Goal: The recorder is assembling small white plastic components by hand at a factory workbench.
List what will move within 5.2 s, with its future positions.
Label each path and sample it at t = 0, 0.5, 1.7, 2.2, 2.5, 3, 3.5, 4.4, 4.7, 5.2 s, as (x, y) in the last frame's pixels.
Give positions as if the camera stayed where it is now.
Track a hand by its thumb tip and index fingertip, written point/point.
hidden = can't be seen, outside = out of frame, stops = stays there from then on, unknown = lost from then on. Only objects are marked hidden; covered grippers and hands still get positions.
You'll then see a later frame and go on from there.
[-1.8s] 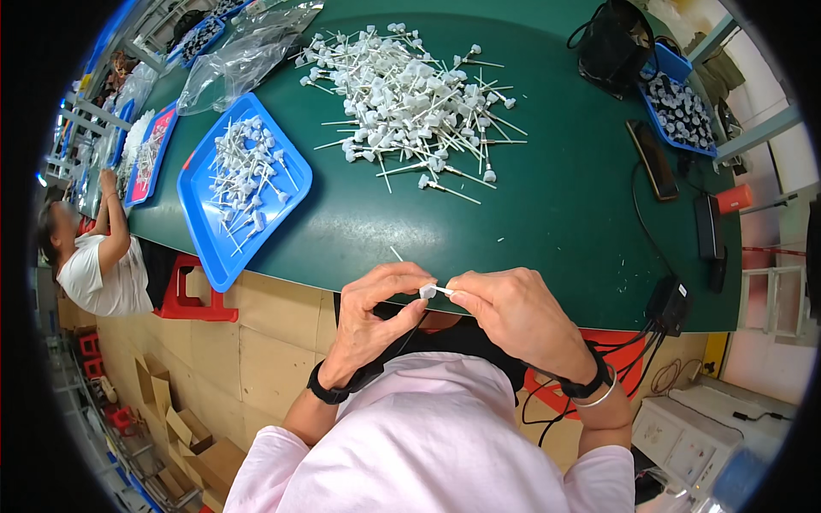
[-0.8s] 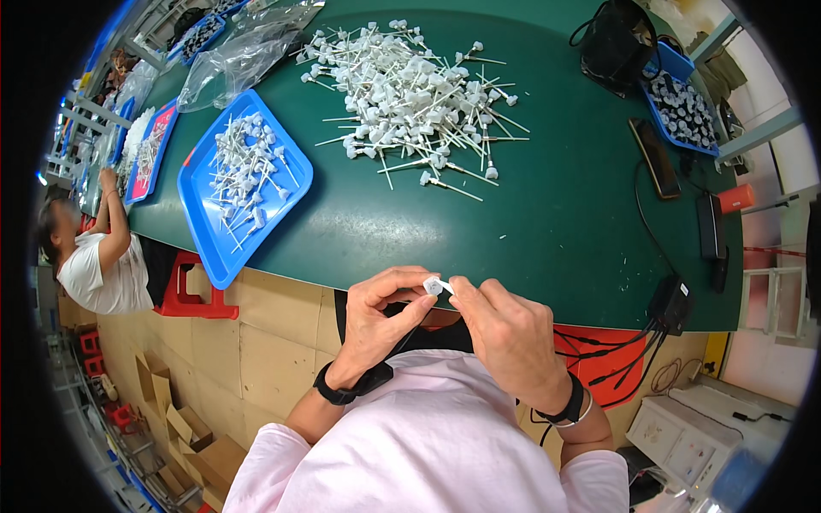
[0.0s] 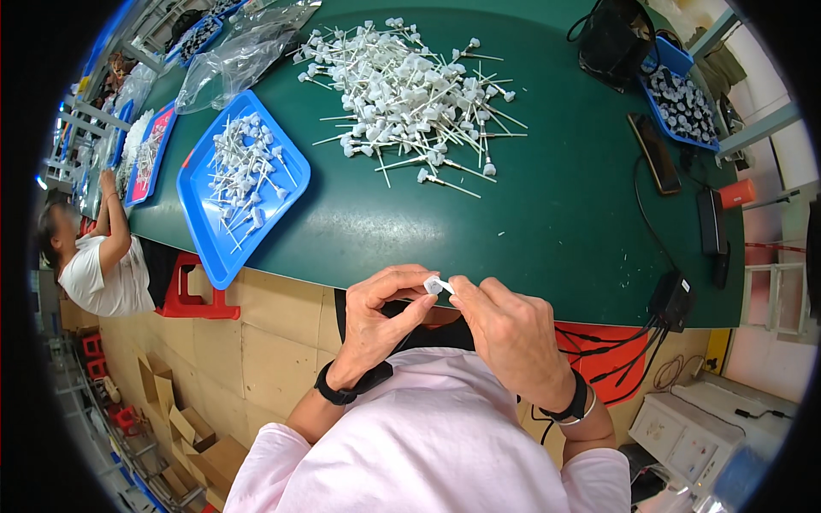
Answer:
white-tipped tweezers: (448, 287) (452, 288) (445, 293) (443, 295) (456, 283) (486, 249) (453, 193) (450, 267) (430, 277) (430, 280)
white plastic component with stem: (435, 180) (435, 180) (435, 180) (435, 180) (435, 180) (435, 180) (433, 185) (397, 257) (406, 267) (405, 273)
left hand: (430, 300)/(433, 276) (427, 300)/(433, 279) (427, 304)/(435, 282) (425, 302)/(434, 280) (418, 295)/(428, 278) (235, 190)/(219, 172) (419, 217)/(425, 208) (402, 267)/(404, 246) (415, 275)/(410, 251) (415, 279)/(403, 266)
right hand: (457, 305)/(460, 286) (462, 301)/(469, 291) (452, 303)/(455, 293) (453, 297)/(457, 300) (466, 290)/(468, 288) (494, 259)/(499, 248) (462, 199)/(470, 200) (452, 281)/(455, 264) (432, 289)/(439, 274) (432, 293)/(444, 280)

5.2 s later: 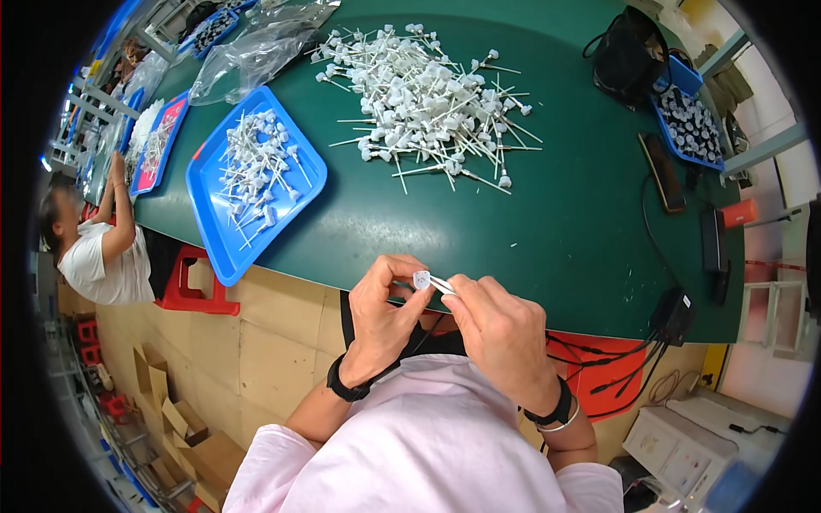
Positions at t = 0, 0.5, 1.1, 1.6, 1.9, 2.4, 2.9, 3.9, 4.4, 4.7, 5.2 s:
white-tipped tweezers: (445, 287) (442, 286) (454, 280) (457, 283) (459, 284) (459, 287) (467, 287) (459, 289) stops
white plastic component with stem: (421, 280) (430, 280) (439, 276) (441, 278) (442, 279) (443, 284) stops
left hand: (428, 285)/(417, 272) (433, 285)/(421, 275) (443, 286)/(433, 268) (443, 291)/(438, 271) (443, 292)/(438, 273) (443, 295)/(440, 276) (443, 295)/(437, 274) (440, 294)/(446, 271) (440, 295)/(445, 272) stops
right hand: (447, 300)/(459, 288) (444, 296)/(454, 283) (457, 297)/(464, 281) (459, 295)/(469, 285) (462, 294)/(469, 288) (469, 291)/(465, 299) (472, 297)/(477, 290) (462, 299)/(471, 290) (462, 302)/(463, 286) (461, 301)/(462, 286) (463, 292)/(462, 298)

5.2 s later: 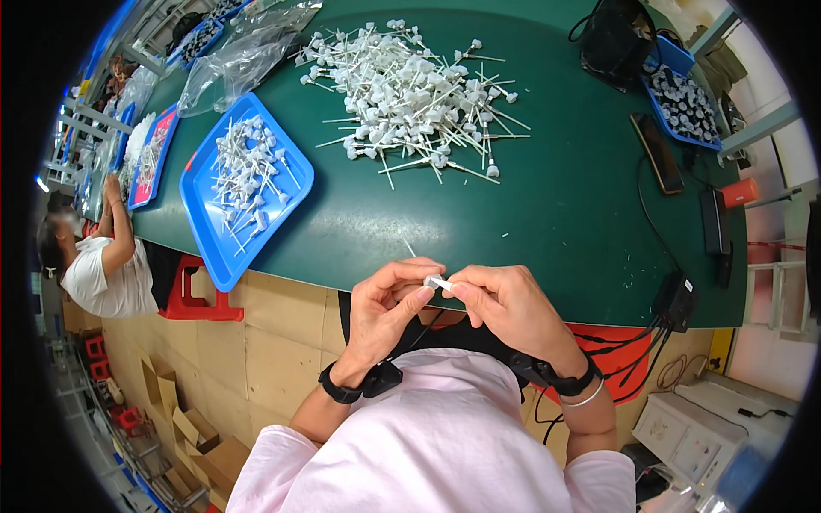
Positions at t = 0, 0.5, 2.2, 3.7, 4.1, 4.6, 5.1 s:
white plastic component with stem: (432, 281) (416, 275) hidden hidden hidden hidden hidden
left hand: (430, 292)/(433, 271) (414, 274)/(420, 270) (431, 285)/(431, 255) stops
right hand: (453, 286)/(453, 292) (467, 286)/(466, 283) (455, 290)/(459, 271) (443, 287)/(451, 276) (443, 288)/(451, 277) (450, 286)/(450, 272) (450, 283)/(442, 286)

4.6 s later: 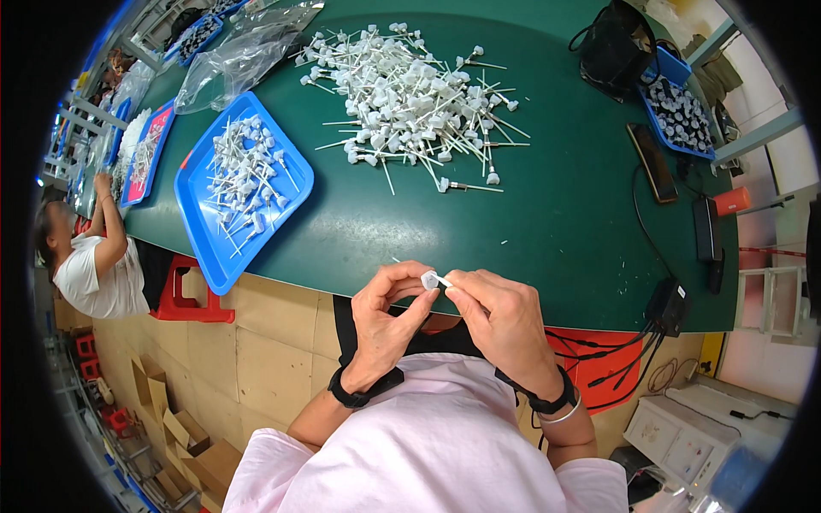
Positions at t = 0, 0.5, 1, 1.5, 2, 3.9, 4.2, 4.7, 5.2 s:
white-tipped tweezers: (445, 282) (446, 288) (448, 290) (452, 289) (452, 289) (447, 293) (473, 281) (506, 262) (460, 185)
left hand: (433, 295)/(423, 272) (432, 296)/(428, 273) (431, 301)/(429, 280) (432, 300)/(428, 278) (436, 300)/(432, 279) (435, 302)/(435, 282) (419, 288)/(416, 270) (284, 193)/(266, 168) (414, 211)/(419, 199)
right hand: (452, 292)/(452, 279) (451, 289)/(443, 292) (455, 296)/(457, 289) (455, 300)/(466, 296) (451, 298)/(461, 293) (452, 298)/(452, 300) (473, 290)/(475, 282) (504, 265)/(508, 256) (462, 195)/(471, 194)

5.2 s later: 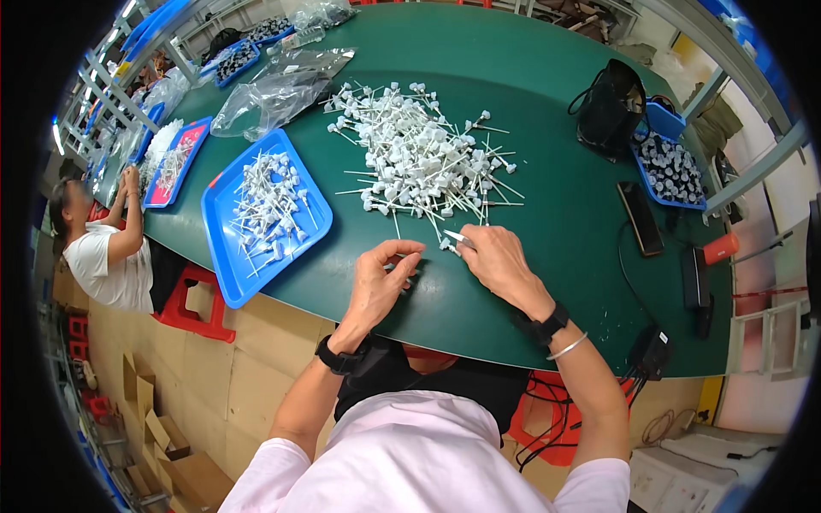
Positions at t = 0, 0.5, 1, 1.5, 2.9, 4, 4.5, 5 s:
white-tipped tweezers: (459, 239) (443, 246) (453, 301) (443, 320) (439, 319) (444, 327) stops
white plastic component with stem: (453, 249) (439, 249) (424, 302) (415, 303) (431, 307) (433, 314) stops
left hand: (417, 258)/(422, 249) (417, 264)/(422, 257) (420, 307)/(432, 295) (417, 311)/(416, 301) (430, 326)/(429, 304) (430, 331)/(431, 310) stops
right hand: (461, 248)/(469, 247) (446, 255)/(459, 255) (436, 311)/(439, 310) (445, 330)/(448, 318) (439, 333)/(445, 308) (447, 335)/(446, 324) (450, 335)/(444, 349) (453, 340)/(459, 331)

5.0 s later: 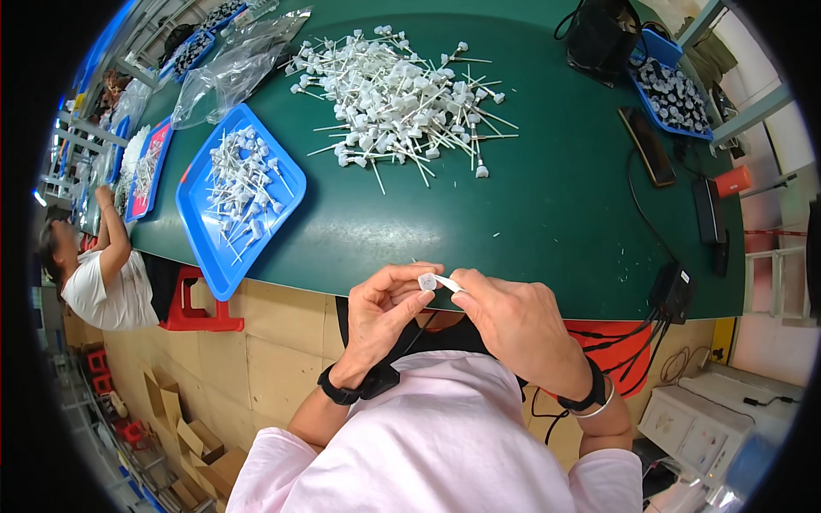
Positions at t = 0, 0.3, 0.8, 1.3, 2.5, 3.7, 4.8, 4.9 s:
white-tipped tweezers: (452, 285) (446, 285) (444, 287) (445, 287) (466, 277) (480, 267) (448, 286) (449, 286)
white plastic component with stem: (481, 167) (481, 167) (481, 167) (481, 167) (481, 167) (455, 240) (423, 274) (425, 275)
left hand: (428, 296)/(430, 269) (428, 297)/(430, 270) (430, 297)/(433, 269) (432, 298)/(434, 271) (426, 293)/(432, 273) (459, 276)/(476, 242) (425, 288)/(419, 265) (427, 288)/(422, 261)
right hand: (456, 298)/(462, 286) (452, 299)/(457, 282) (450, 300)/(451, 279) (452, 301)/(453, 280) (470, 289)/(470, 282) (495, 269)/(492, 257) (452, 301)/(459, 285) (451, 300)/(457, 281)

